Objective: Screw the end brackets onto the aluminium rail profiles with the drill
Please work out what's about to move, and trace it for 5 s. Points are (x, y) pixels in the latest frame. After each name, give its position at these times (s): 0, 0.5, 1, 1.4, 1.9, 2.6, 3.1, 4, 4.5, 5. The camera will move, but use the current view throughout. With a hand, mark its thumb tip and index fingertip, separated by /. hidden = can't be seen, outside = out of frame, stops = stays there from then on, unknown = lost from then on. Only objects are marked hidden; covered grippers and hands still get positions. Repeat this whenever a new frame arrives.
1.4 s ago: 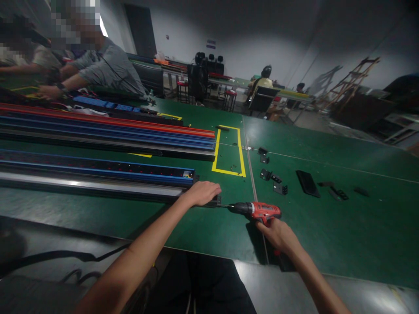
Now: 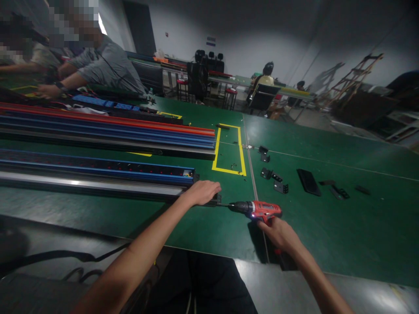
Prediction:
red and black cordless drill: (264, 211) (263, 211) (264, 211) (262, 210) (263, 211) (291, 232) (296, 235) stops
left hand: (220, 188)/(216, 193) (220, 189)/(220, 187) (221, 190)/(219, 188) (221, 190)/(219, 188) (220, 189)/(218, 189) (220, 190)/(218, 188) (228, 183)/(228, 183) (241, 179)/(244, 183) (253, 198)/(256, 200) (242, 217)/(242, 218)
right hand: (260, 220)/(264, 229) (259, 220)/(264, 228) (260, 220)/(264, 229) (259, 220)/(264, 229) (258, 219)/(263, 228) (287, 240)/(292, 250) (291, 242)/(296, 252) stops

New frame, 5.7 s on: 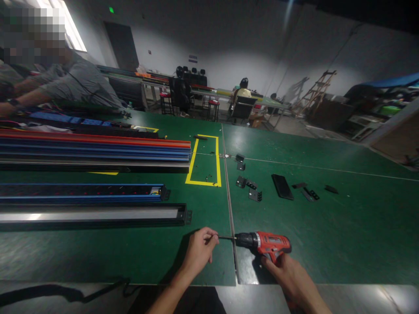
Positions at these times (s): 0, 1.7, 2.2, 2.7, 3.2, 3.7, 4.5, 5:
red and black cordless drill: (270, 245) (266, 240) (249, 224) (239, 214) (237, 210) stops
small black screw: (217, 237) (208, 231) (197, 217) (189, 209) stops
left hand: (219, 235)/(217, 238) (211, 238)/(207, 221) (176, 246)/(173, 240) (174, 231)/(172, 229) (194, 242)/(196, 241) (201, 240)/(203, 242) (200, 237)/(203, 240) (200, 233)/(203, 234)
right hand: (264, 255)/(271, 266) (259, 248)/(265, 262) (244, 231)/(249, 242) (233, 221)/(239, 232) (232, 218)/(237, 227) stops

